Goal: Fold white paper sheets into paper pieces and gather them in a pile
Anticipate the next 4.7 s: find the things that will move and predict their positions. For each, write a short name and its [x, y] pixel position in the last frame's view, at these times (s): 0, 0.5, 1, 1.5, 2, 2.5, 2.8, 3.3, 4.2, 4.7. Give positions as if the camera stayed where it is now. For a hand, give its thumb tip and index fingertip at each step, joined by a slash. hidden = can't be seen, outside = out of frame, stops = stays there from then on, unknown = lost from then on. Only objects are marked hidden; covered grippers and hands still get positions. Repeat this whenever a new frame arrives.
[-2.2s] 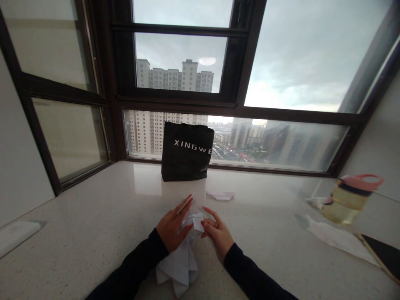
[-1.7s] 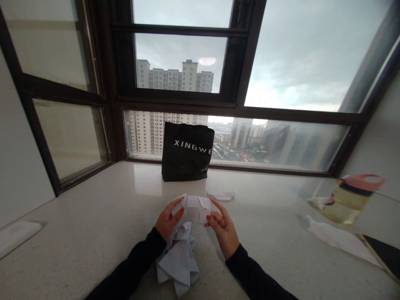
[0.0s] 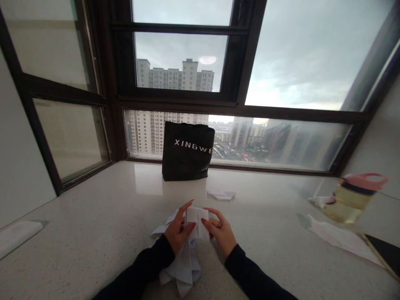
square folded white paper: [198, 223] [198, 223] [202, 217] [207, 217] [206, 216] [206, 214] [206, 213] [201, 229] [196, 234] [197, 234]
square folded white paper: hidden hidden hidden [184, 230] [184, 230] [186, 231] [189, 232] [195, 234] [189, 233] [188, 235]
right hand: [203, 220]/[205, 211] [203, 219]/[205, 212] [208, 216]/[214, 223] [213, 214]/[221, 220] [210, 216]/[219, 222] [212, 214]/[220, 221] [212, 213]/[221, 220] [200, 226]/[205, 229] [198, 228]/[203, 230] [198, 228]/[201, 229]

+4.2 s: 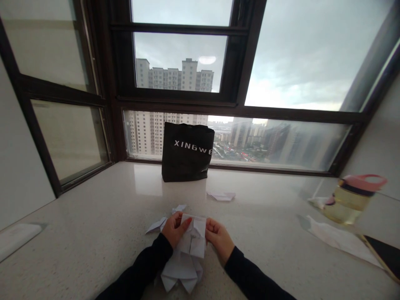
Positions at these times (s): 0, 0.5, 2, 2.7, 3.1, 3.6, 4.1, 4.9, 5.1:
square folded white paper: [196, 237] [197, 237] [194, 221] [227, 209] stops
triangular folded white paper: hidden hidden hidden [174, 236] [174, 236] [174, 236] [174, 235] [177, 204] [185, 206]
left hand: [192, 220]/[190, 220] [192, 220]/[185, 223] [189, 220]/[192, 214] [175, 212]/[182, 209] [169, 211]/[173, 204] [170, 218]/[162, 218] [173, 221]/[170, 215] [168, 203]/[163, 208] [177, 207]/[174, 213]
right hand: [198, 231]/[203, 232] [198, 230]/[201, 231] [201, 224]/[201, 226] [234, 208]/[237, 212] [233, 208]/[238, 204] [215, 218]/[213, 217] [195, 257]/[191, 238] [196, 244]/[194, 222] [198, 233]/[201, 215]

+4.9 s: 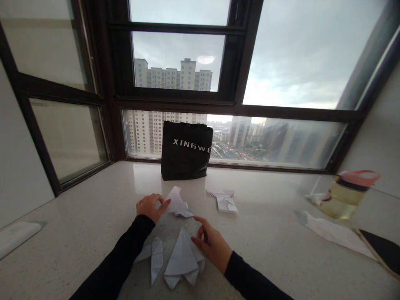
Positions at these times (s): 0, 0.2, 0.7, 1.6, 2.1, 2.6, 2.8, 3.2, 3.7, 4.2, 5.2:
triangular folded white paper: [176, 201] [185, 202] [199, 222] hidden hidden hidden hidden hidden hidden hidden hidden
stack of white paper triangles: [183, 257] [183, 257] [183, 257] [220, 208] [196, 219] [201, 220] [202, 219] [201, 222] [204, 232] [210, 237] [235, 224]
left hand: [168, 200]/[162, 206] [177, 204]/[173, 209] [189, 219]/[188, 215] [185, 222]/[176, 217] [186, 213]/[191, 215] [195, 224]/[198, 221] [194, 224]/[198, 221] [193, 225]/[196, 213] [195, 234]/[191, 250] [205, 248]/[200, 265] [161, 197]/[164, 194]
right hand: [196, 240]/[193, 219] [197, 229]/[200, 212] [200, 224]/[205, 230] [222, 208]/[228, 220] [204, 220]/[205, 224] [204, 220]/[211, 224] [204, 220]/[212, 207] [205, 220]/[206, 220] [202, 230]/[201, 225] [211, 240]/[205, 240] [237, 227]/[242, 220]

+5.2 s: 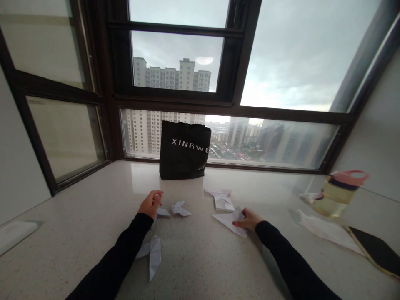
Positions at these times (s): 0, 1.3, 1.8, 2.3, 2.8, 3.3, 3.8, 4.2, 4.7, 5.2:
V-shaped folded white paper: [161, 212] [164, 229] [183, 228] [192, 218] [193, 223] [191, 222] [194, 221] [191, 226] [189, 230] [192, 229]
V-shaped folded white paper: [152, 252] [152, 252] [152, 252] [159, 252] [182, 223] hidden hidden hidden hidden hidden
small winged folded white paper: [180, 209] [180, 209] [180, 209] [180, 209] [180, 209] [180, 209] [180, 209] [179, 208] [187, 206] [190, 215]
left hand: [160, 196]/[162, 193] [165, 227]/[160, 220] [182, 238]/[178, 222] [173, 243]/[168, 234] [185, 215]/[189, 210] [191, 222]/[192, 213] [185, 215]/[185, 206] [178, 211]/[171, 204] [180, 212]/[180, 208] [189, 220]/[194, 213]
right hand: [234, 225]/[239, 218] [192, 236]/[189, 227] [189, 234]/[193, 237] [199, 221]/[201, 224] [196, 225]/[200, 229] [194, 227]/[199, 232] [201, 218]/[203, 223] [195, 223]/[198, 227] [192, 226]/[196, 230] [196, 225]/[195, 226]

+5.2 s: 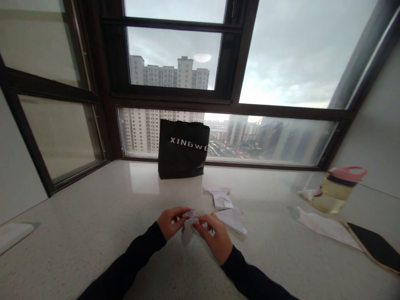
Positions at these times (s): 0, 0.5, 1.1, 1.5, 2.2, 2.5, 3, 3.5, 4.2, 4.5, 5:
V-shaped folded white paper: [190, 228] [191, 228] [192, 226] [192, 225] [188, 232] [186, 231] [185, 232] [190, 230] [207, 241] [230, 251] [231, 243]
left hand: [188, 219]/[193, 212] [190, 223]/[196, 214] [191, 223]/[195, 212] [191, 220]/[195, 210] [181, 205]/[196, 228] [180, 204]/[192, 227] [192, 217]/[194, 228] [188, 212]/[191, 215] [209, 243]/[199, 242] [218, 252]/[222, 245] [220, 243]/[224, 235]
right hand: [195, 224]/[194, 225] [196, 221]/[196, 226] [198, 221]/[200, 209] [197, 223]/[194, 227] [195, 228]/[200, 227] [193, 226]/[197, 227] [193, 226]/[197, 230] [195, 224]/[198, 228] [209, 238]/[218, 243] [234, 248]/[242, 255] [238, 239]/[245, 242]

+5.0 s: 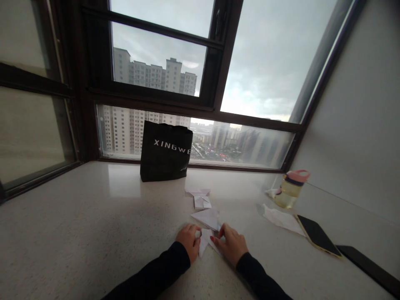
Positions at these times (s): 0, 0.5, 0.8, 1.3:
left hand: [197, 242]/[201, 233] [177, 240]/[179, 237] [162, 235]/[172, 226] [163, 235]/[172, 226]
right hand: [213, 235]/[219, 238] [184, 249]/[187, 244] [160, 261]/[160, 238] [164, 262]/[161, 240]

